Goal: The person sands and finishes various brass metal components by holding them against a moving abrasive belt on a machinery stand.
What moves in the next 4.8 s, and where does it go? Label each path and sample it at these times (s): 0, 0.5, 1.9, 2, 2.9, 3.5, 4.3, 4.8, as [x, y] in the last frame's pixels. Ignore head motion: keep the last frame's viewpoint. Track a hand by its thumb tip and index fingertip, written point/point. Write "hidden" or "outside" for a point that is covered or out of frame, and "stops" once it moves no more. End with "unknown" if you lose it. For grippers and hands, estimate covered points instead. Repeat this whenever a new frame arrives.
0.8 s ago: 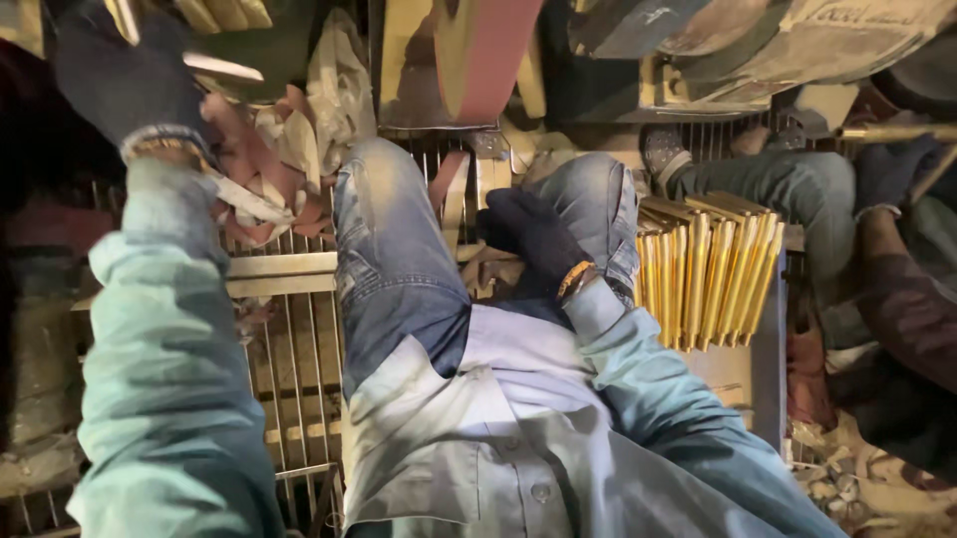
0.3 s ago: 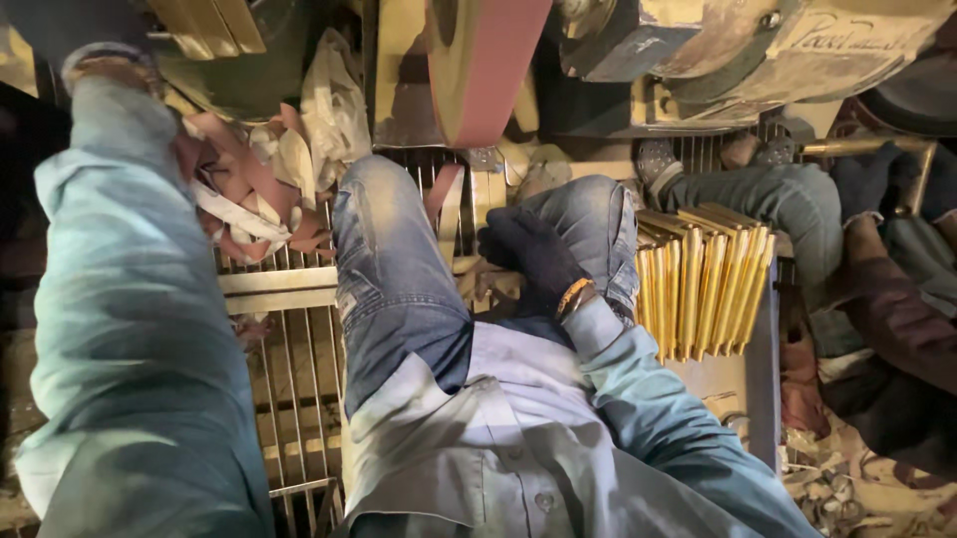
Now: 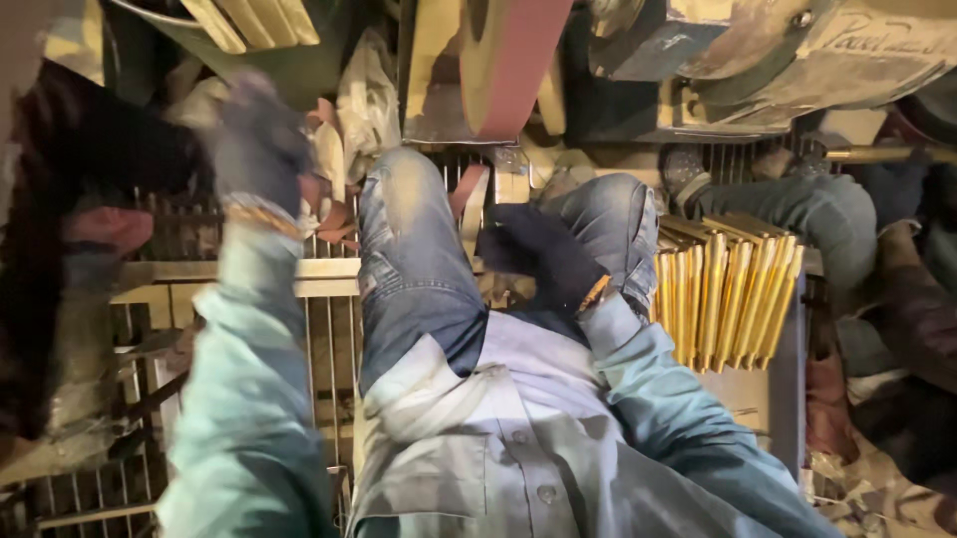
L-shaped brass handle: hidden hidden [624, 280] [605, 253] [507, 169] [499, 170] [501, 167] [522, 177]
left hand: [224, 63]/[238, 71] [467, 196]/[487, 185] [548, 269]/[567, 250] [530, 260]/[545, 232] [452, 166]/[456, 165] [452, 160]/[456, 178] [448, 161]/[448, 160] [461, 162]/[461, 169]
right hand: [508, 248]/[496, 210] [486, 307]/[470, 315] [615, 270]/[649, 223] [607, 231]/[641, 191] [519, 183]/[534, 142] [496, 169]/[514, 136] [516, 177]/[525, 145] [533, 183]/[543, 155]

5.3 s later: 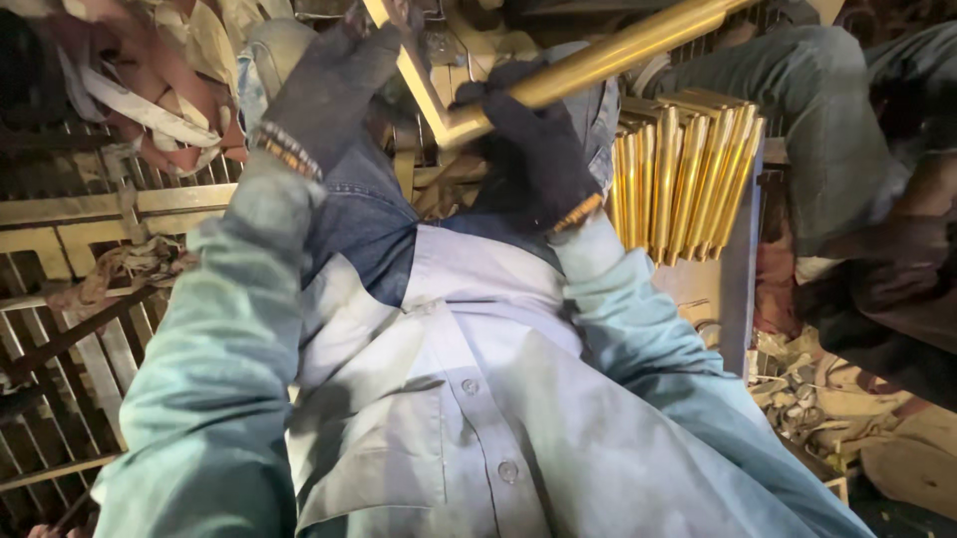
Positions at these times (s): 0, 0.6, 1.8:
L-shaped brass handle: [516, 99] [501, 143] [505, 112]
left hand: [376, 30]/[407, 42] [407, 76]/[417, 70] [401, 64]/[410, 74]
right hand: [498, 105]/[494, 89] [468, 137]/[448, 136] [471, 180]/[466, 116]

